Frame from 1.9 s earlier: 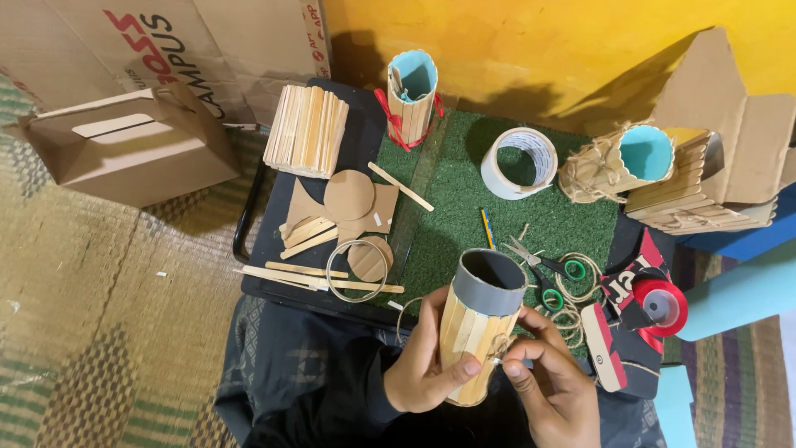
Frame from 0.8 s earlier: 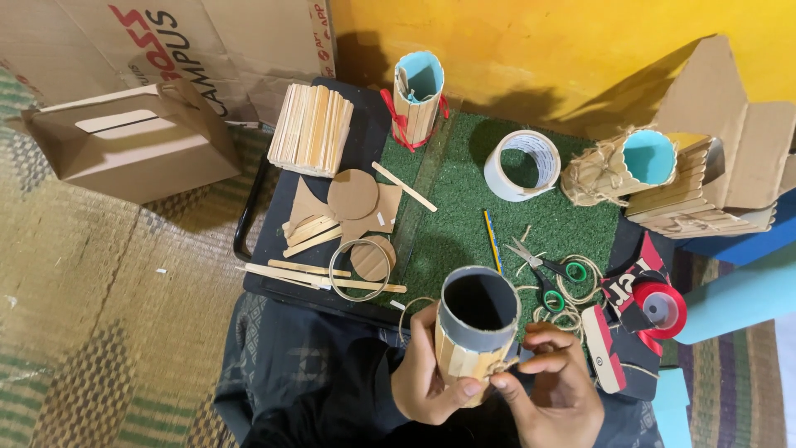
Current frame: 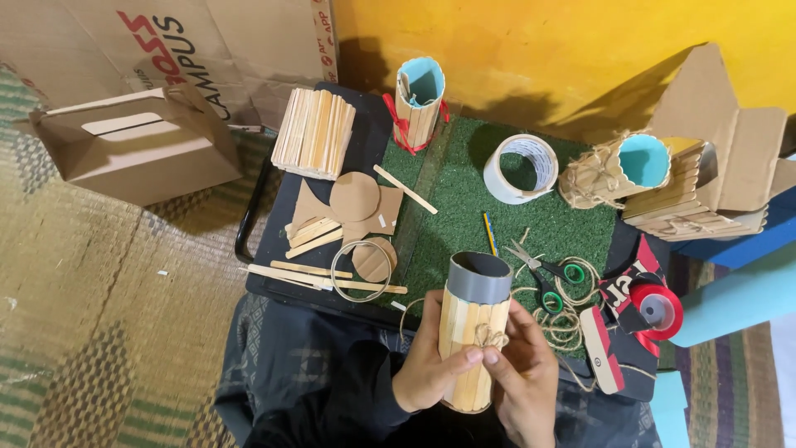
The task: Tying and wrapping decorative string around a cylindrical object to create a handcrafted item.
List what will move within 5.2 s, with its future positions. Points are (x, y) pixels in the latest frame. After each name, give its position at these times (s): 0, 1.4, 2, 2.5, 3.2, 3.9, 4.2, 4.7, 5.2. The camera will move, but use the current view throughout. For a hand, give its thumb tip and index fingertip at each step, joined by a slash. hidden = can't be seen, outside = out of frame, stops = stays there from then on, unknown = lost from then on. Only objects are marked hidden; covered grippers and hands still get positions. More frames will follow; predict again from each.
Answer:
gray tube covered with wooden sticks: (474, 331) outside outside outside (473, 431) (498, 432) (502, 430) (524, 437) (529, 439)
left hand: (477, 352)/(467, 300) outside/(449, 438) outside outside outside/(470, 378) outside/(485, 379) outside/(487, 404) outside outside
right hand: (480, 358)/(503, 302) outside outside outside outside/(514, 397) (514, 411)/(499, 378) (519, 410)/(511, 378) (512, 421)/(524, 389) (510, 427)/(547, 396)

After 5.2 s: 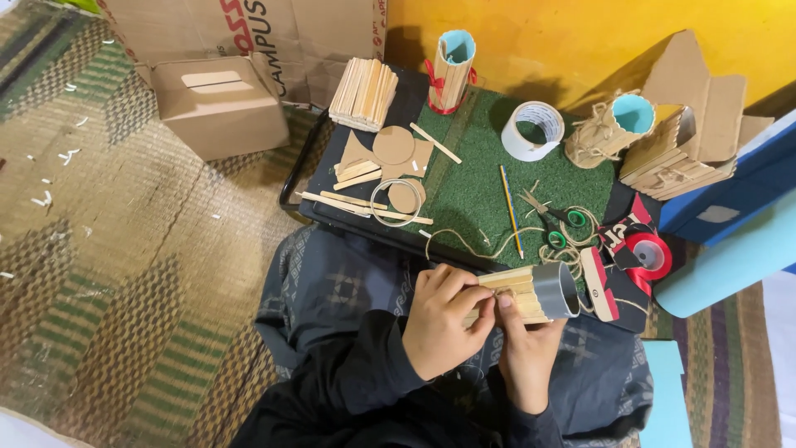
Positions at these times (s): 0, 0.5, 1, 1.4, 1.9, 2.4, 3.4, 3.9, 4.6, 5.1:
left hand: (488, 302)/(492, 295) (486, 298)/(490, 297) (485, 299)/(487, 295) (485, 297)/(485, 299) (482, 295)/(485, 291) (483, 297)/(487, 293) (483, 299)/(479, 295) (481, 292)/(481, 287) stops

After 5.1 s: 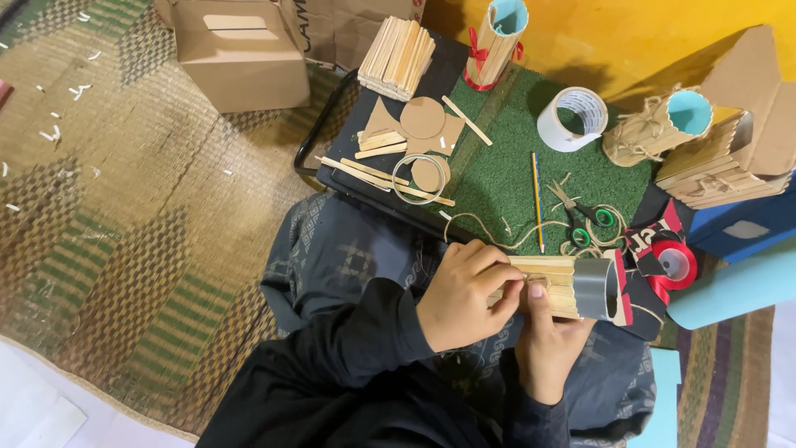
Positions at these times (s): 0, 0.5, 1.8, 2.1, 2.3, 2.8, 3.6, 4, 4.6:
gray tube covered with wooden sticks: (553, 286) (555, 286) (555, 283) (558, 286) (556, 285) (552, 281) (537, 275) (527, 260) (561, 172)
long piece of jute twine: (505, 245) (505, 245) (505, 245) (505, 245) (505, 245) (505, 245) (505, 245) (505, 245) (511, 215)
left hand: (515, 283)/(518, 278) (517, 283)/(517, 279) (515, 278)/(518, 273) (517, 281)/(521, 278) (515, 278)/(516, 282) (513, 280)/(512, 276) (489, 189)/(483, 190) (481, 184)/(490, 164) (460, 202)/(471, 191)
right hand: (537, 291)/(568, 272) (534, 290)/(572, 272) (536, 287)/(566, 267) (537, 289)/(565, 271) (537, 288)/(556, 275) (543, 288)/(547, 275) (578, 279)/(550, 265) (543, 275)/(538, 239) (580, 182)/(589, 151)

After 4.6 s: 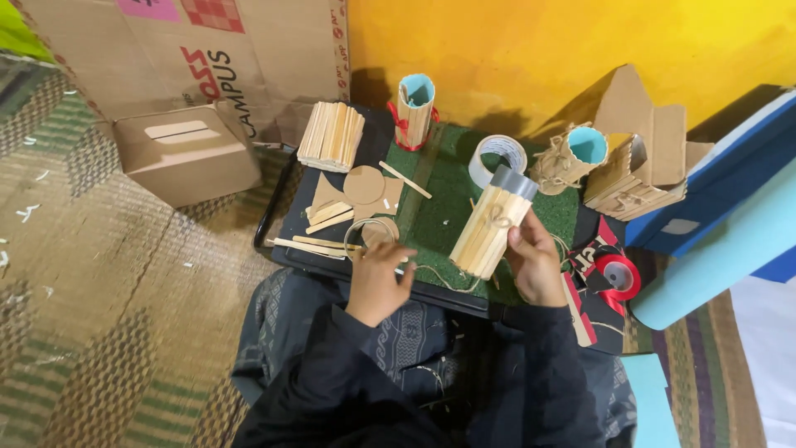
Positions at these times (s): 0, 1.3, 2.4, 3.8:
gray tube covered with wooden sticks: (494, 224) (446, 244) stops
long piece of jute twine: (445, 281) (437, 325) (444, 315) (452, 323)
left hand: (410, 266)/(418, 254) (435, 340)/(445, 334) (446, 314)/(450, 308) (451, 321)/(456, 312)
right hand: (512, 230)/(516, 199) (475, 255)/(476, 237) (460, 326)/(465, 321) (462, 330)/(470, 322)

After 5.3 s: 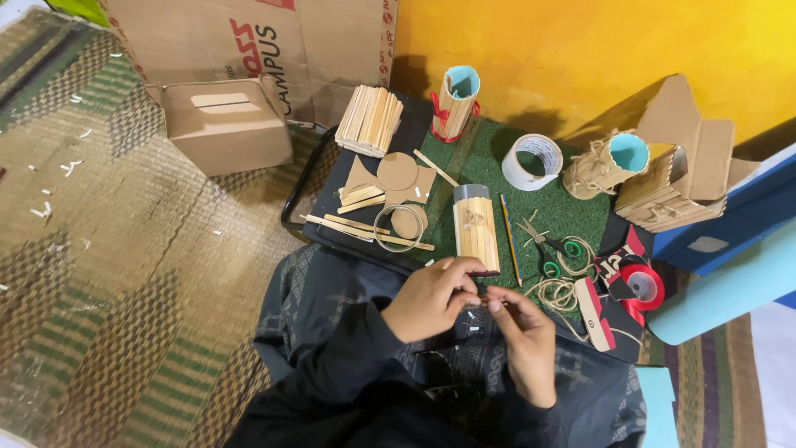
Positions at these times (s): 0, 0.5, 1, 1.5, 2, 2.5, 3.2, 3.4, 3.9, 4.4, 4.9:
gray tube covered with wooden sticks: (476, 230) (476, 230) (478, 213) (489, 227) (468, 218) (460, 219) (486, 230) stops
long piece of jute twine: (485, 296) (452, 251) (451, 237) (466, 264) (467, 256) (469, 283) (475, 270) (473, 272) (477, 272) (485, 271) (487, 280)
left hand: (474, 296)/(481, 268) (456, 232)/(461, 215) (456, 220)/(453, 213) (475, 237)/(473, 224) (460, 248)/(449, 234) (463, 272)/(447, 255) (469, 274)/(451, 256) (468, 275)/(458, 260) (470, 277)/(473, 266) (474, 266)/(478, 255) (476, 288)/(487, 277)
right hand: (492, 307)/(490, 288) (457, 286)/(461, 272) (467, 258)/(499, 222) (497, 260)/(485, 219) (481, 256)/(483, 234) (481, 246)/(482, 227) (475, 284)/(476, 276) (470, 286)/(475, 278) (482, 285)/(483, 275) (488, 287)/(495, 282) (488, 292)/(491, 282)

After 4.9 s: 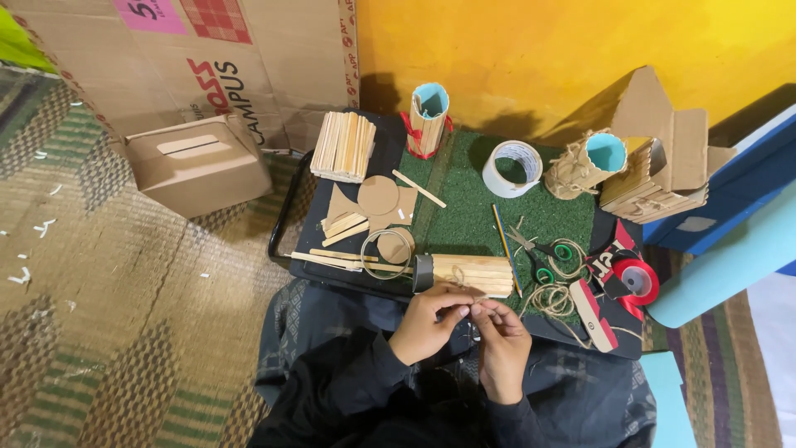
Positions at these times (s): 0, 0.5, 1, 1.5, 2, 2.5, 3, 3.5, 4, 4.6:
gray tube covered with wooden sticks: (464, 274) (464, 274) (470, 266) (475, 264) (476, 263) (478, 262) (471, 265) (472, 271) (469, 267) (476, 266)
long piece of jute twine: (476, 301) (473, 296) (471, 283) (473, 284) (474, 282) (473, 281) (465, 281) (466, 295) (466, 294) (469, 287)
left hand: (464, 313)/(475, 301) (455, 307)/(469, 293) (445, 293)/(465, 257) (446, 293)/(467, 265) (447, 291)/(471, 274) (447, 288)/(469, 272) (451, 288)/(474, 260) (451, 294)/(468, 263) (453, 290)/(463, 277) (457, 284)/(466, 273)
right hand: (479, 312)/(481, 301) (476, 305)/(466, 300) (474, 296)/(470, 290) (474, 298)/(472, 291) (475, 298)/(471, 292) (473, 292)/(486, 306) (463, 283)/(472, 296) (476, 277)/(485, 260) (473, 270)/(479, 269) (469, 282)/(474, 283)

